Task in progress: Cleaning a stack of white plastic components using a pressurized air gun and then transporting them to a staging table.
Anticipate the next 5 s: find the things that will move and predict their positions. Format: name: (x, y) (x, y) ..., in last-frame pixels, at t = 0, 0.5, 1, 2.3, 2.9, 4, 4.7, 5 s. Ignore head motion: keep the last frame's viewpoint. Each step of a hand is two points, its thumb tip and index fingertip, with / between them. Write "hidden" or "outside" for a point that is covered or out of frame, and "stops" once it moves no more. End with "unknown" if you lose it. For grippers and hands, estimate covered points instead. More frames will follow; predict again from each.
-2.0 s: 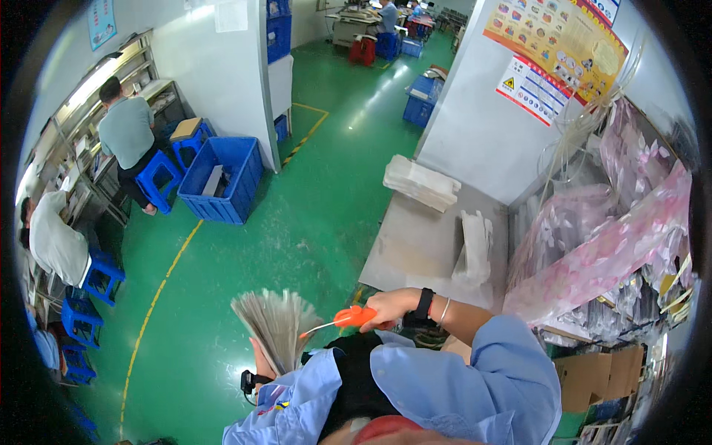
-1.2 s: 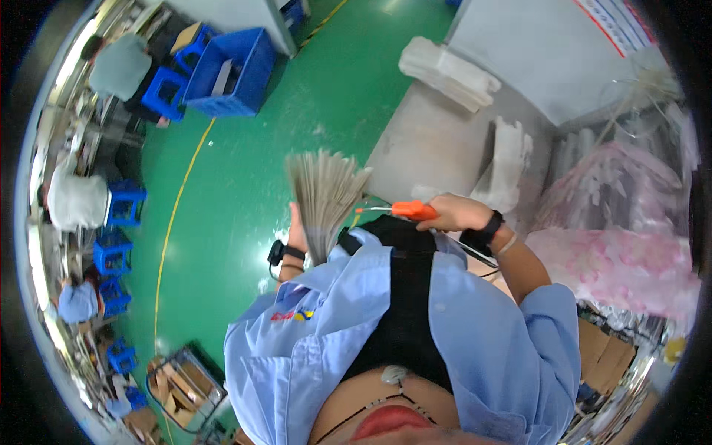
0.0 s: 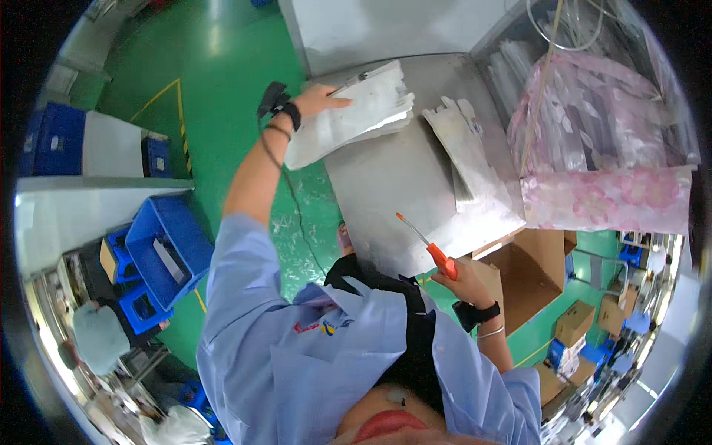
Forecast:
orange air gun: (441, 259) (437, 261) (422, 253) (477, 221) (483, 157) (485, 182) (466, 235) (450, 299)
stack of white plastic sheets: (464, 152) (464, 152) (464, 152) (464, 152) (458, 134) (451, 191) (447, 222) (425, 243)
left hand: (350, 106)/(346, 100) (281, 137)/(274, 126) (295, 179)/(293, 182) (312, 203)/(299, 184) (456, 146)/(440, 143) (428, 167)/(443, 173) (393, 236)/(407, 209) (386, 257)/(408, 231)
right hand: (433, 278)/(441, 269) (428, 277)/(440, 270) (418, 274)/(429, 264) (471, 229)/(472, 223) (476, 165)/(469, 167) (484, 188)/(469, 193) (464, 255)/(465, 224) (452, 299)/(451, 279)

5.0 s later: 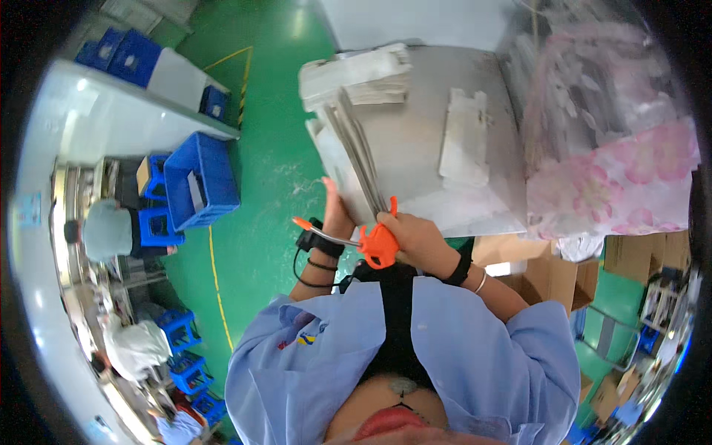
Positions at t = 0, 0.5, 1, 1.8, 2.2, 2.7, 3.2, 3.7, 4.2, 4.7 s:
orange air gun: (378, 245) (347, 291) (320, 304) (424, 201) (435, 162) (368, 161) (388, 155) (421, 147) (385, 279) (348, 297)
stack of white plastic sheets: (349, 159) (282, 288) (301, 299) (310, 233) (352, 199) (344, 200) (362, 201) (346, 200) (330, 288) (313, 287)
left hand: (325, 178)/(362, 171) (263, 295)/(282, 292) (282, 307)/(299, 308) (331, 242)/(315, 231) (343, 208)/(339, 200) (350, 212)/(334, 196) (335, 233)/(317, 209) (357, 206)/(336, 200) (309, 288)/(328, 293) (288, 295)/(313, 295)
right hand: (383, 247)/(382, 219) (346, 304)/(358, 294) (330, 322)/(348, 310) (412, 219)/(418, 224) (427, 194)/(431, 165) (377, 199)/(376, 161) (386, 194)/(390, 158) (418, 173)/(416, 160) (391, 292)/(401, 283) (350, 308)/(370, 301)

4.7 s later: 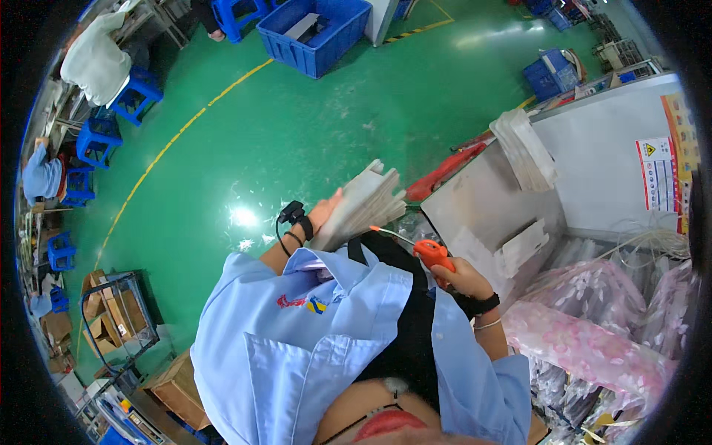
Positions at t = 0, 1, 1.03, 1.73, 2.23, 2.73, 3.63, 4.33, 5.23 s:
orange air gun: (433, 255) (448, 244) (448, 248) (454, 241) (453, 244) (446, 249) (449, 239) (450, 242) (445, 247)
stack of white plastic sheets: (359, 207) (369, 196) (370, 197) (370, 195) (366, 192) (356, 190) hidden (356, 189) (358, 191)
left hand: (339, 190)/(341, 210) (338, 183)/(358, 199) (338, 183)/(357, 198) (343, 178)/(354, 198) (338, 180)/(354, 186) (328, 177)/(349, 185) unknown
right hand: (433, 264)/(440, 273) (446, 258)/(448, 268) (447, 259)/(449, 268) (450, 260)/(454, 267) (449, 261)/(452, 265) (445, 265)/(448, 269) (446, 258)/(449, 266) stops

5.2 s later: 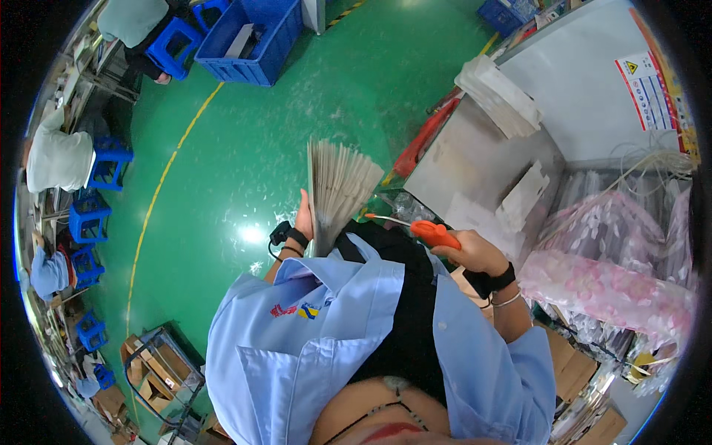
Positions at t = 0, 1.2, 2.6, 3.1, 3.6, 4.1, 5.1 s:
orange air gun: (433, 234) (433, 248) (443, 229) (440, 225) (434, 230) (399, 232) (439, 262)
stack of white plastic sheets: (337, 192) (337, 198) (347, 195) (335, 192) (336, 189) (274, 146) (310, 126)
left hand: (301, 189)/(332, 191) (306, 191)/(332, 192) (316, 190)/(334, 199) (304, 185)/(335, 186) (300, 183)/(333, 184) (356, 168)/(371, 180) (308, 127)/(323, 131)
right hand: (435, 252)/(441, 248) (435, 260)/(440, 252) (444, 243)/(447, 237) (440, 250)/(444, 245) (433, 253)/(434, 243) (399, 250)/(409, 254) (436, 281)/(435, 271)

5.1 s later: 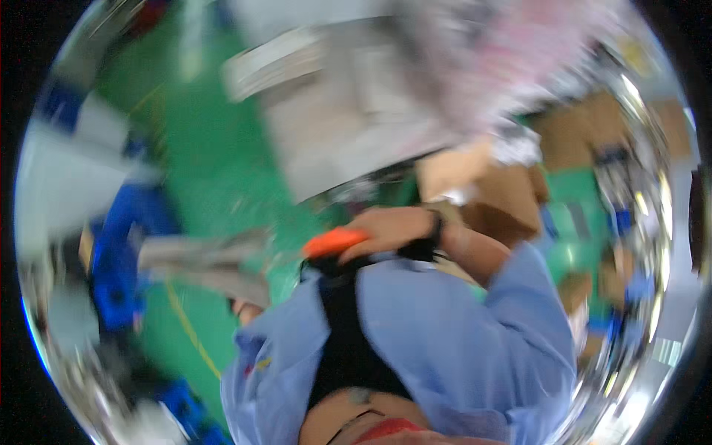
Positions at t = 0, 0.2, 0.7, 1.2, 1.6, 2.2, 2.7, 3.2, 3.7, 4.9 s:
orange air gun: (334, 241) (342, 238) (326, 233) (317, 207) (323, 178) (291, 173) (219, 247) (215, 274) (229, 196) (313, 215)
stack of white plastic sheets: (207, 261) (219, 273) (220, 268) (227, 277) (212, 277) (202, 284) (193, 300) (191, 300) (208, 294) (246, 318)
left hand: (207, 264)/(217, 252) (198, 283)/(200, 255) (203, 291)/(212, 255) (206, 290)/(206, 266) (200, 302)/(199, 271) (193, 313)/(191, 280) (194, 322)/(190, 282) (195, 317)/(194, 274) (202, 325)/(200, 286) (229, 325)/(238, 310)
right hand: (342, 259)/(347, 244) (354, 251)/(352, 237) (335, 240)/(333, 225) (330, 234)/(332, 221) (327, 214)/(322, 205) (291, 207)/(289, 192) (235, 256)/(212, 241) (228, 266)/(205, 256) (244, 225)/(237, 200) (331, 242)/(326, 238)

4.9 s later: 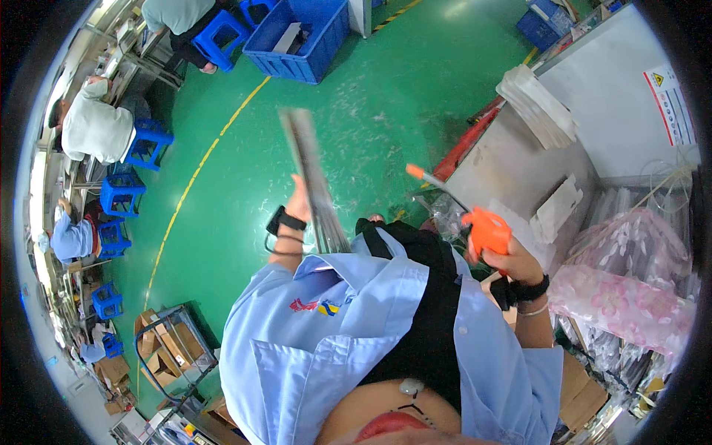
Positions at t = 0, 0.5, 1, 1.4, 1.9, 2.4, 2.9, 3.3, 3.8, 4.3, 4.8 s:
orange air gun: (487, 230) (486, 254) (484, 248) (480, 242) (477, 250) (479, 244) (482, 248) (482, 247) (481, 257) (478, 254) (474, 254)
stack of white plastic sheets: (313, 185) (386, 192) (382, 195) (379, 191) (379, 196) (372, 193) (382, 198) (388, 197) (386, 200) (381, 199) (374, 197)
left hand: (297, 170)/(316, 173) (369, 184)/(371, 195) (347, 175)/(379, 190) (343, 174)/(374, 181) (351, 184)/(364, 192) (342, 174)/(374, 188) (345, 179)/(373, 191) (352, 180)/(375, 190) (354, 181)/(376, 191) (349, 183)/(375, 190) (347, 185)/(369, 189)
right hand: (474, 257)/(466, 248) (482, 272)/(487, 265) (478, 277)/(485, 276) (475, 271)/(483, 271) (474, 269)/(482, 267) (474, 267)/(482, 265) (476, 271)/(484, 271) (480, 270)/(486, 271) (476, 273)/(484, 276) (473, 277)/(480, 275) (471, 276)/(480, 275)

